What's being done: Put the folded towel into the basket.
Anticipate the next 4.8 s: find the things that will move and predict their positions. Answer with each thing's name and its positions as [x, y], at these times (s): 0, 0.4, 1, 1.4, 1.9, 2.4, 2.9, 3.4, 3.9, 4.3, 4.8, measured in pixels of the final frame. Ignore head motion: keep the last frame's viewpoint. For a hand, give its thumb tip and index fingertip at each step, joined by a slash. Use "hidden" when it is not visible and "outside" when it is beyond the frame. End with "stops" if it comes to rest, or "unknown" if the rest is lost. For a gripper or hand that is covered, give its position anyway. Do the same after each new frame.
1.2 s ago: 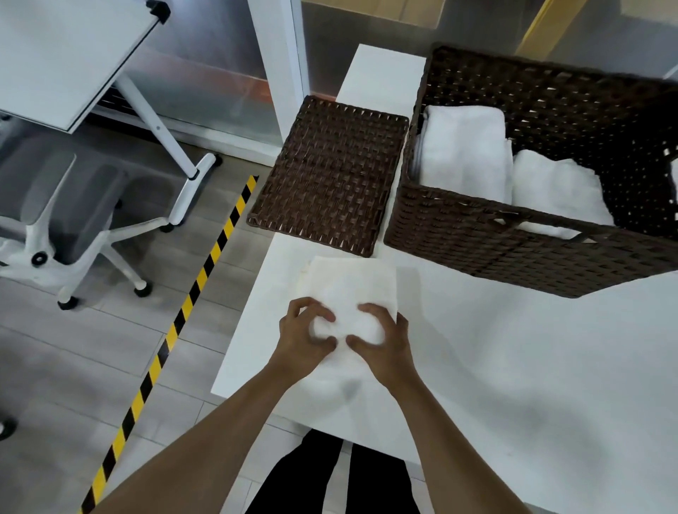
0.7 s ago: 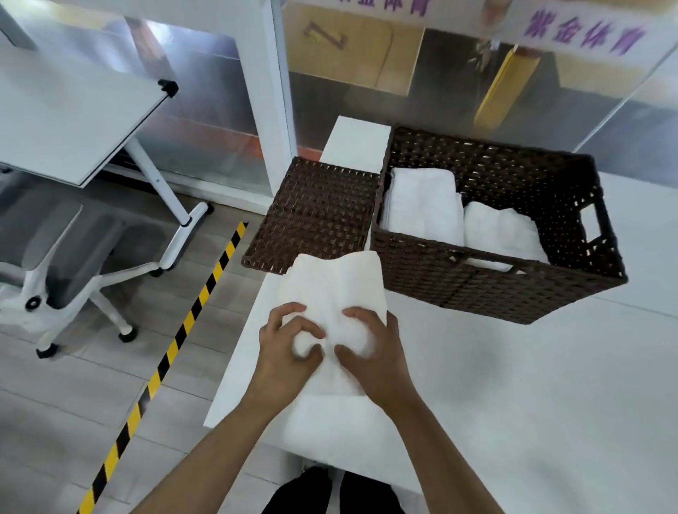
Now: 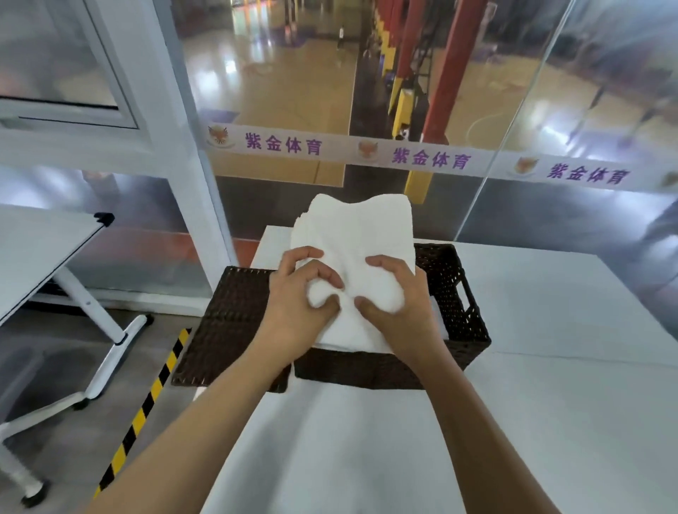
folded white towel: [355, 273] [442, 259] [412, 304] stops
dark brown woven basket lid: [238, 326] [238, 326] [238, 326] [238, 326] [238, 326] [238, 326] [242, 317] [242, 332] [235, 413] [298, 472] [360, 500]
left hand: [336, 302]/[341, 288] [423, 281]/[432, 270] [405, 322]/[406, 299] [404, 320]/[404, 299] [359, 298]/[364, 284] [250, 322]/[256, 307] [210, 387]/[216, 368] [219, 426]/[219, 390] [239, 488]/[247, 461] [242, 488]/[242, 456] outside/[268, 513]
right hand: [357, 300]/[368, 263] [444, 278]/[453, 249] [418, 319]/[416, 298] [419, 313]/[418, 294] [390, 300]/[389, 279] [292, 306]/[291, 285] [234, 378]/[234, 357] [258, 431]/[261, 393] [312, 482]/[312, 442] outside/[394, 474] outside

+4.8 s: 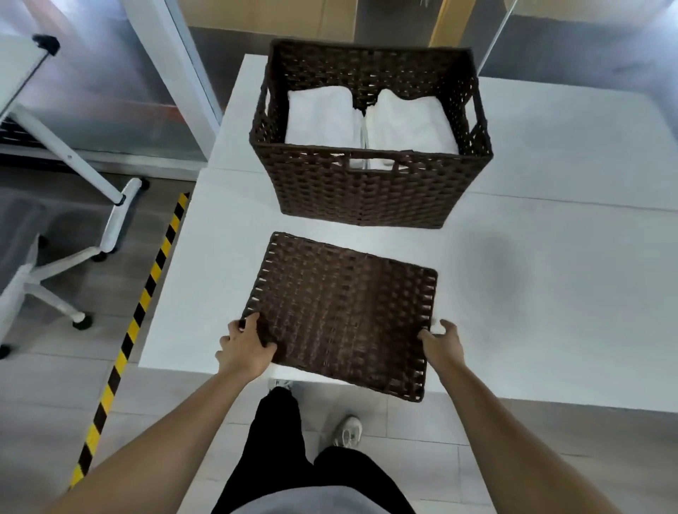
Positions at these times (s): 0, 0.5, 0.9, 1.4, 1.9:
dark brown woven basket lid: [341, 313] [364, 310] [389, 253] [387, 139] [373, 110]
left hand: [273, 344]/[256, 316] [273, 339]/[253, 332] [272, 299]/[254, 276] [270, 161]/[252, 147] [273, 107]/[259, 106]
right hand: [423, 333]/[438, 322] [465, 320]/[471, 312] [521, 275]/[522, 262] [519, 129]/[526, 117] [468, 89]/[477, 88]

